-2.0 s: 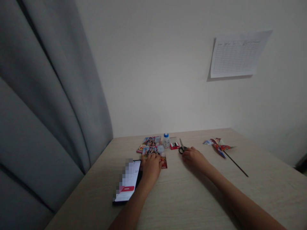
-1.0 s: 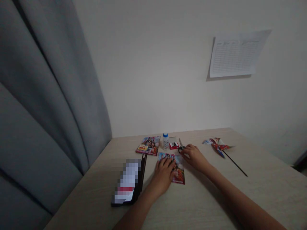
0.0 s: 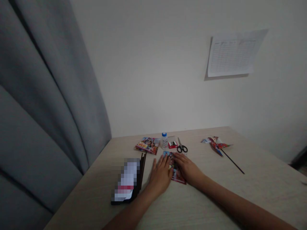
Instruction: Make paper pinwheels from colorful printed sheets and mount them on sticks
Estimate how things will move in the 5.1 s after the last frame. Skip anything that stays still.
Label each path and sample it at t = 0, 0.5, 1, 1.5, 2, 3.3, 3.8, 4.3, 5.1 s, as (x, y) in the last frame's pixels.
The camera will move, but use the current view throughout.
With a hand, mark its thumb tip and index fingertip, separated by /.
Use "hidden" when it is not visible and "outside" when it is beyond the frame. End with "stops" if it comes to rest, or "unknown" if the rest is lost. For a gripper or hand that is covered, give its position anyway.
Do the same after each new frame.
colorful printed paper square: (174, 166) (173, 166) (173, 165) (173, 166) (173, 166) (171, 167) (171, 162) stops
right hand: (179, 168)/(172, 158) (180, 168)/(176, 156) (179, 165)/(173, 157) (176, 171)/(171, 160) (180, 168)/(176, 157) (185, 174)/(178, 167) (183, 173)/(179, 168) (180, 163)/(178, 164) (179, 164)/(177, 162)

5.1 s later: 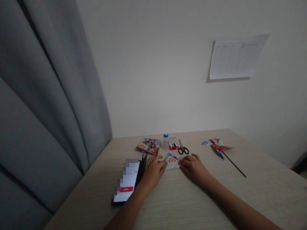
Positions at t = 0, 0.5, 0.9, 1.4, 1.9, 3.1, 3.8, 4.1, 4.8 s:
left hand: (165, 166)/(168, 164) (165, 166)/(167, 164) (164, 166)/(167, 162) (166, 166)/(166, 165) (166, 165)/(169, 159) (167, 164)/(168, 159) (167, 164)/(168, 159) (167, 165)/(170, 160) (169, 165)/(172, 158)

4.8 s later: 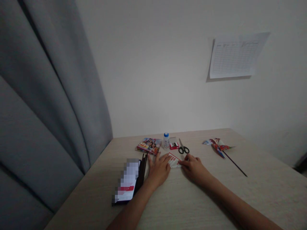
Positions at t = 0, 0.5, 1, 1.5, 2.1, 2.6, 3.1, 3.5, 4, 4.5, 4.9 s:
left hand: (169, 165)/(172, 157) (171, 165)/(172, 156) (171, 166)/(172, 156) (170, 166)/(171, 156) (170, 166)/(171, 157) (171, 166)/(172, 156) (172, 167)/(172, 155) (167, 166)/(167, 154) (160, 167)/(160, 153) (154, 169)/(158, 154) (151, 169)/(155, 155)
right hand: (182, 166)/(178, 163) (176, 165)/(179, 162) (177, 166)/(178, 158) (185, 166)/(182, 152) (194, 165)/(186, 152) (180, 164)/(178, 159) (180, 165)/(177, 158) stops

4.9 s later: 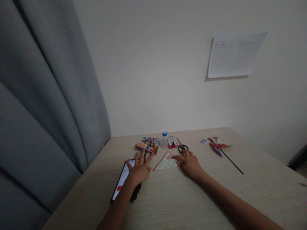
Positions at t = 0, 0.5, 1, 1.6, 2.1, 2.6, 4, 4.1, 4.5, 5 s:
left hand: (149, 168)/(152, 154) (162, 165)/(163, 153) (168, 167)/(169, 161) (167, 167)/(168, 161) (167, 168)/(168, 161) (167, 168)/(168, 161) (168, 166)/(169, 159) (167, 166)/(168, 159) (164, 167)/(165, 158) (158, 169)/(161, 162)
right hand: (179, 163)/(173, 157) (178, 163)/(173, 157) (177, 164)/(174, 157) (177, 166)/(174, 156) (182, 163)/(178, 154) (187, 162)/(180, 154) (177, 164)/(174, 158) stops

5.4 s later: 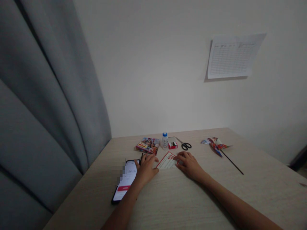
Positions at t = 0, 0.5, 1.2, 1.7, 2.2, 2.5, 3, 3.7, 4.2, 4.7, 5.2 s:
left hand: (155, 170)/(158, 163) (149, 171)/(153, 161) (169, 167)/(169, 161) (170, 166)/(168, 162) (170, 166)/(168, 162) (170, 166)/(167, 162) (170, 166)/(168, 162) (170, 167)/(168, 162) (171, 167)/(168, 161) (167, 166)/(165, 158) (160, 167)/(158, 158)
right hand: (178, 165)/(174, 159) (178, 164)/(174, 159) (177, 165)/(175, 160) (175, 166)/(175, 159) (181, 166)/(177, 157) (183, 165)/(180, 157) (186, 164)/(182, 156) (185, 162)/(179, 157) (176, 165)/(175, 158) stops

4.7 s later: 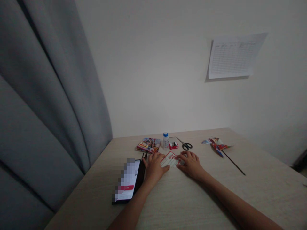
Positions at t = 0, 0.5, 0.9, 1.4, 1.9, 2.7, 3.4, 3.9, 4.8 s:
left hand: (168, 166)/(166, 158) (161, 167)/(159, 158) (157, 167)/(155, 156) (153, 167)/(151, 155) (160, 162)/(159, 155) (169, 166)/(168, 157) stops
right hand: (178, 166)/(176, 158) (179, 166)/(177, 158) (179, 166)/(177, 158) (179, 166)/(177, 159) (179, 165)/(177, 159) (176, 165)/(178, 158) (180, 166)/(180, 157) (186, 165)/(182, 156) (192, 164)/(183, 161)

